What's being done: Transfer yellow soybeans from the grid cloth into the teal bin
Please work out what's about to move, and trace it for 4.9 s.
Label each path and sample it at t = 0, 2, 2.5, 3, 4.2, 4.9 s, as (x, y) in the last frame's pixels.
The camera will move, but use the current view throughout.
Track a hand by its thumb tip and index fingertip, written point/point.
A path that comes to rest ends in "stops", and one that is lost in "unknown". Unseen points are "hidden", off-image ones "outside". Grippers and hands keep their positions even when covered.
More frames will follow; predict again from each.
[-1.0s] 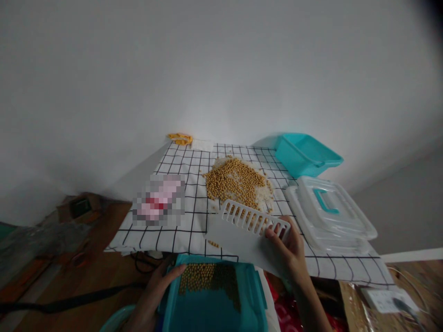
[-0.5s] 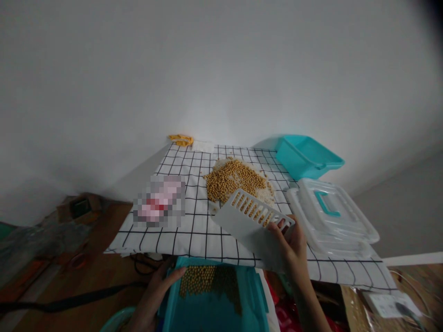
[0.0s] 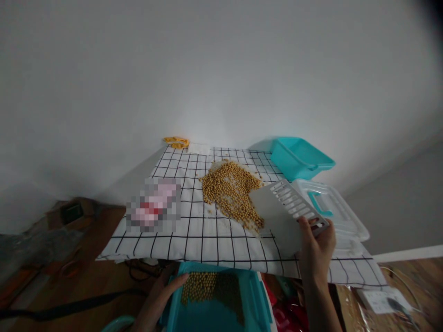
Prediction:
white slotted plastic divider: hidden (264, 233) (256, 235) (251, 236) (249, 232) (247, 236)
teal bin with side latches: (218, 302) (229, 305) (227, 306) (224, 307) hidden (222, 308)
left hand: (185, 270)/(183, 264) (193, 269)/(194, 269) (194, 268)/(193, 264) (190, 268)/(188, 260) unknown

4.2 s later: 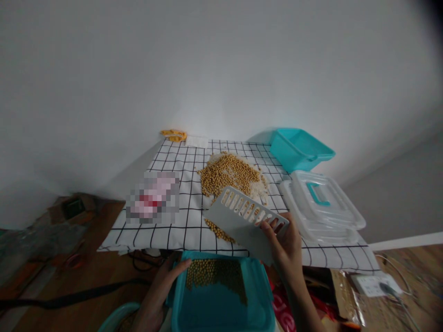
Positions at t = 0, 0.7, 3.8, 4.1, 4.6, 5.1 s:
white slotted plastic divider: (246, 222) (244, 226) (260, 230) (263, 229) (264, 230) (260, 231)
right hand: (263, 221)/(269, 229) (259, 226)/(265, 233) (277, 230)/(285, 237) (279, 229)/(288, 235) (281, 228)/(290, 235) (277, 230)/(286, 240)

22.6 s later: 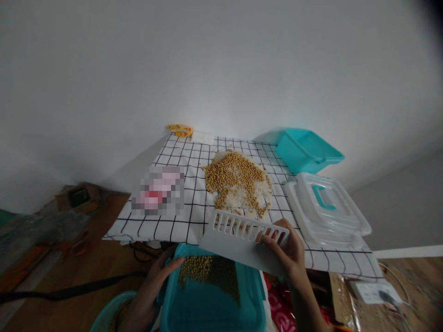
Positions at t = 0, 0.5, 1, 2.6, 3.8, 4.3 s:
white slotted plastic divider: (244, 242) (257, 226) (249, 228) (268, 238) (279, 232) (263, 231)
teal bin with side latches: (213, 290) (213, 290) (213, 291) (221, 291) stops
right hand: (263, 231)/(269, 239) (274, 223)/(282, 230) (265, 224)/(270, 232) (288, 231)/(293, 239) (298, 226)/(305, 235) (281, 226)/(287, 234)

